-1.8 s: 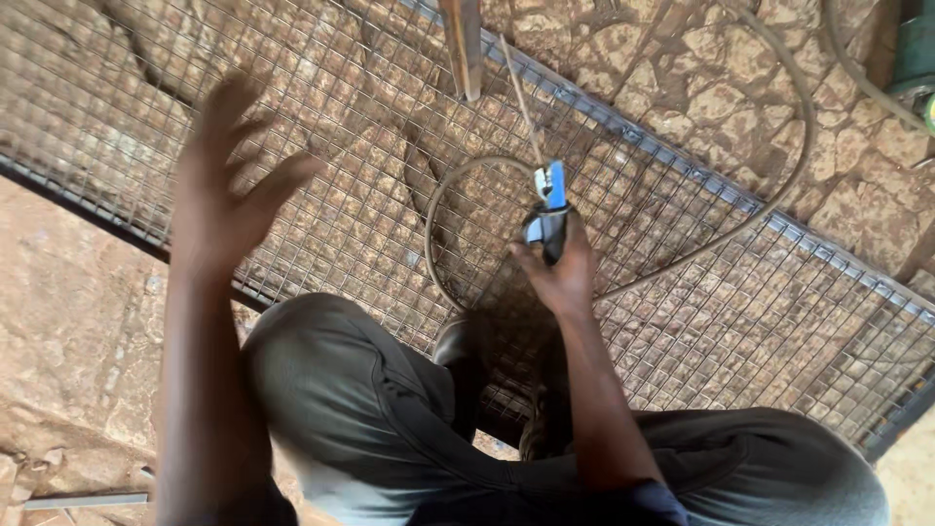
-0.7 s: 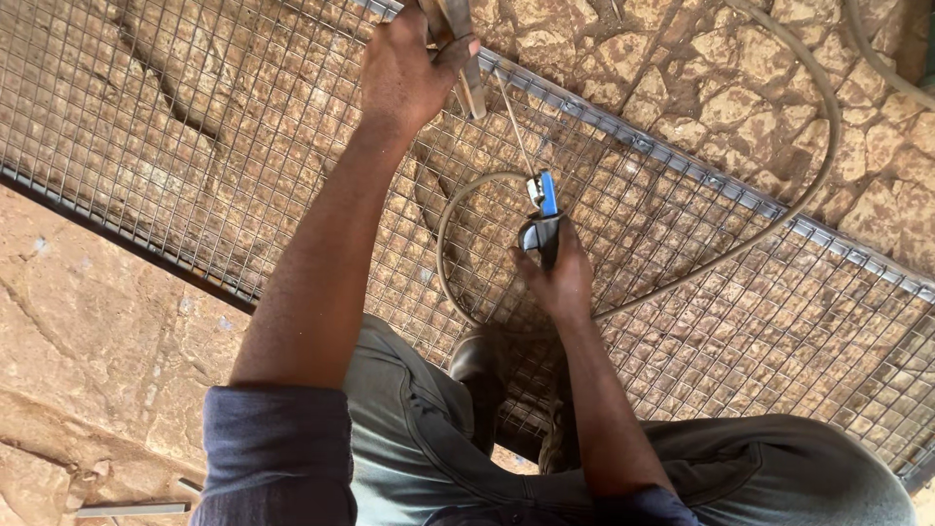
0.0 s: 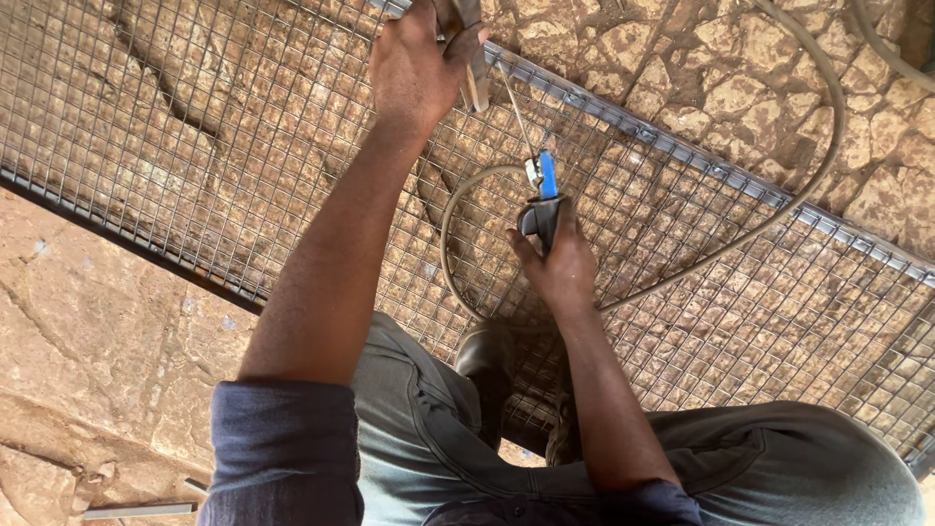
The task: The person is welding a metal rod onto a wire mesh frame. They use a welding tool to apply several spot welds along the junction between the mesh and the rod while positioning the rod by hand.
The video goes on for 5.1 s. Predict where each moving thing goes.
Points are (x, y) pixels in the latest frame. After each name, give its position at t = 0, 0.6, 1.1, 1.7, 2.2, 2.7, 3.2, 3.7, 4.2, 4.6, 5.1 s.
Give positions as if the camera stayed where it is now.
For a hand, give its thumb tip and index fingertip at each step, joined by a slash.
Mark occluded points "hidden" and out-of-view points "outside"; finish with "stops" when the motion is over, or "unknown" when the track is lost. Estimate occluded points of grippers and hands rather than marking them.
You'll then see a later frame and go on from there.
blue and black welding electrode holder: (544, 207) (535, 209) (562, 202) (560, 208) (562, 203) (561, 205) (555, 210) stops
right hand: (516, 231)/(563, 199) (510, 230)/(558, 198) (534, 221)/(556, 207) (531, 225)/(555, 210) (532, 224)/(555, 210) (534, 226)/(558, 212) (531, 230)/(555, 213) stops

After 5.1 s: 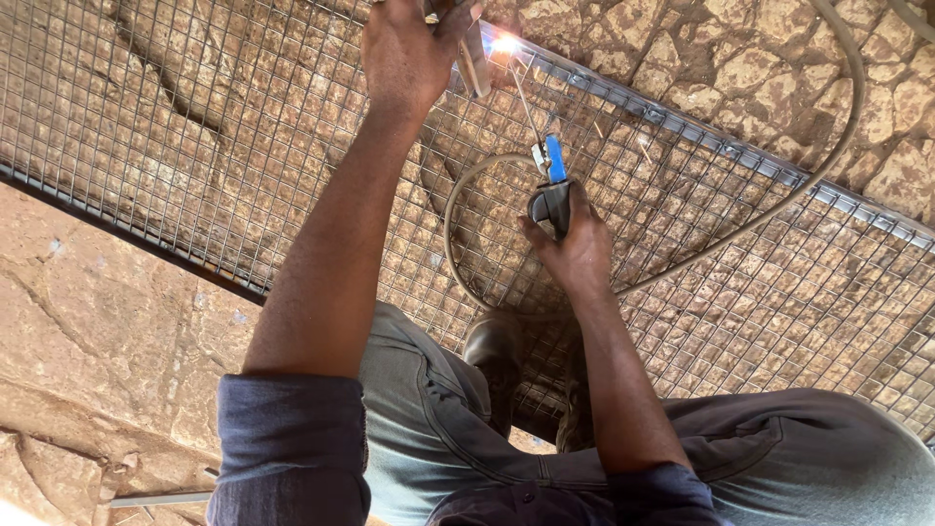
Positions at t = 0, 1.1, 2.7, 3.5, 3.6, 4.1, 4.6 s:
blue and black welding electrode holder: (552, 194) (589, 197) (589, 206) (499, 164) (495, 160) (483, 156) (478, 155)
metal bar: (470, 39) (451, 27) (360, 29) (382, 35) (385, 34) stops
left hand: (465, 15)/(434, 0) (469, 5)/outside outside outside outside outside outside
right hand: (528, 220)/(577, 183) (551, 214)/(577, 195) (563, 224)/(577, 204) (500, 186)/(516, 148) (498, 182)/(514, 143) (491, 180)/(503, 137) (484, 177)/(496, 133)

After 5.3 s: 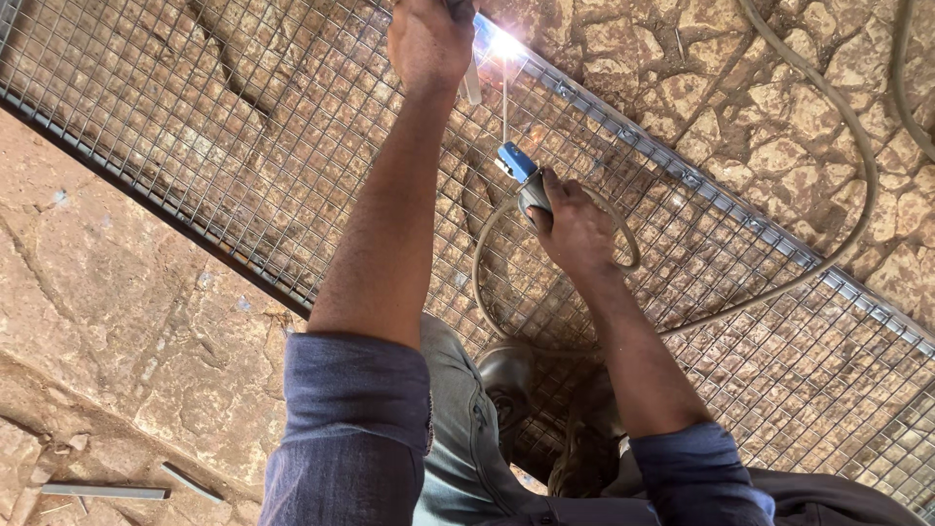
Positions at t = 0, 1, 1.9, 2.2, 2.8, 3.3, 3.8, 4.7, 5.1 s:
blue and black welding electrode holder: (530, 184) (529, 175) (534, 182) (533, 181) (535, 190) (533, 187) (534, 185) (879, 177) (909, 321)
left hand: outside/(452, 2) outside/(450, 3) outside/(446, 5) outside/(446, 1) outside (464, 0)/outside (467, 8)/outside (466, 6)/outside (465, 3)/outside
right hand: (535, 212)/(551, 171) (532, 203)/(550, 161) (536, 205)/(553, 164) (536, 208)/(553, 167) (539, 212)/(552, 170) (537, 205)/(553, 169) (538, 209)/(553, 171) (896, 161)/(881, 148) outside

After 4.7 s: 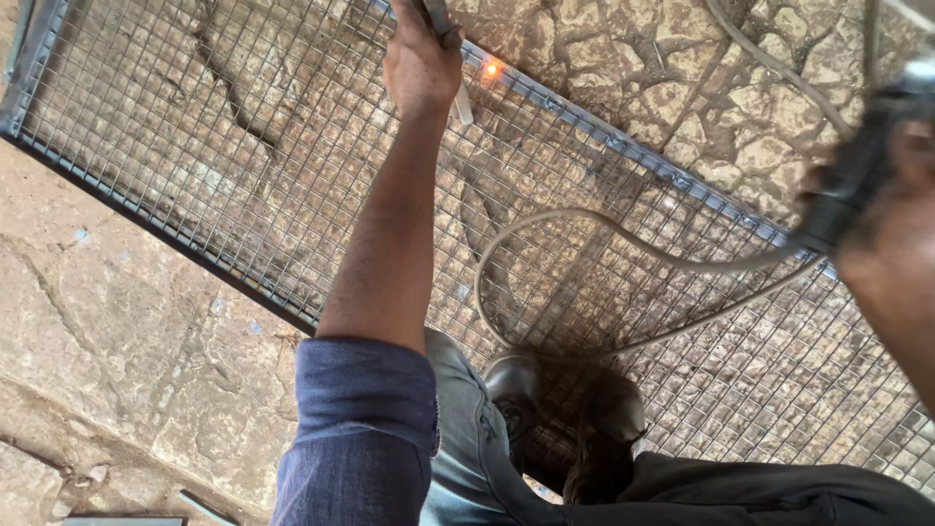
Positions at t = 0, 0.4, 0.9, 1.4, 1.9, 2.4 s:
blue and black welding electrode holder: (862, 164) (908, 304) (879, 190) (869, 176) (886, 177) (914, 104)
metal bar: (451, 61) (460, 65) (480, 92) (480, 92) (480, 92) (502, 70)
left hand: (451, 26)/outside (450, 23)/(424, 5) (445, 276)/(454, 258) (520, 414)/(519, 408) (582, 288)/(567, 261) outside
right hand: (877, 148)/(862, 135) outside/(934, 278) outside/(871, 180) (918, 127)/(850, 134) (928, 150)/(892, 150) outside/(934, 54)

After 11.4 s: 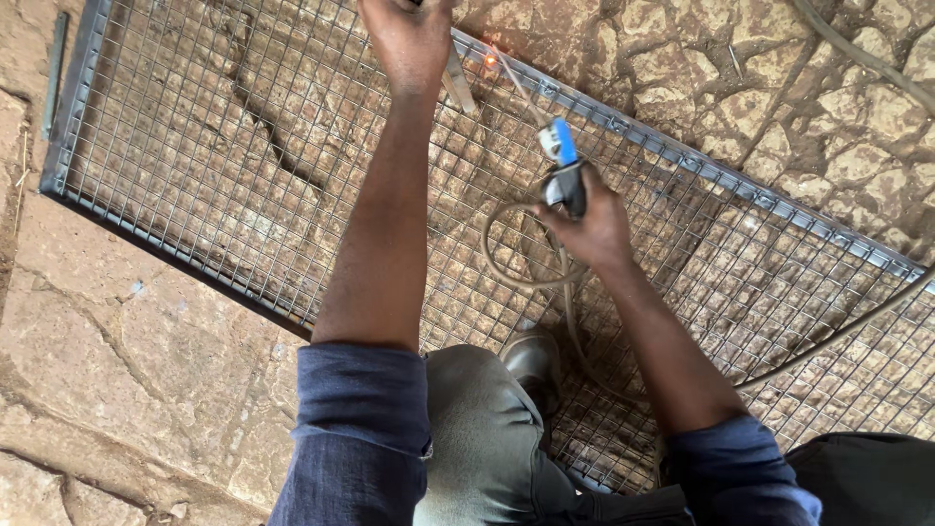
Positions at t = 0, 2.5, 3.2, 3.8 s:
blue and black welding electrode holder: (565, 175) (541, 184) (787, 69) hidden
right hand: (537, 194)/(555, 177) (532, 206)/(563, 172) (743, 98)/(799, 51) unknown

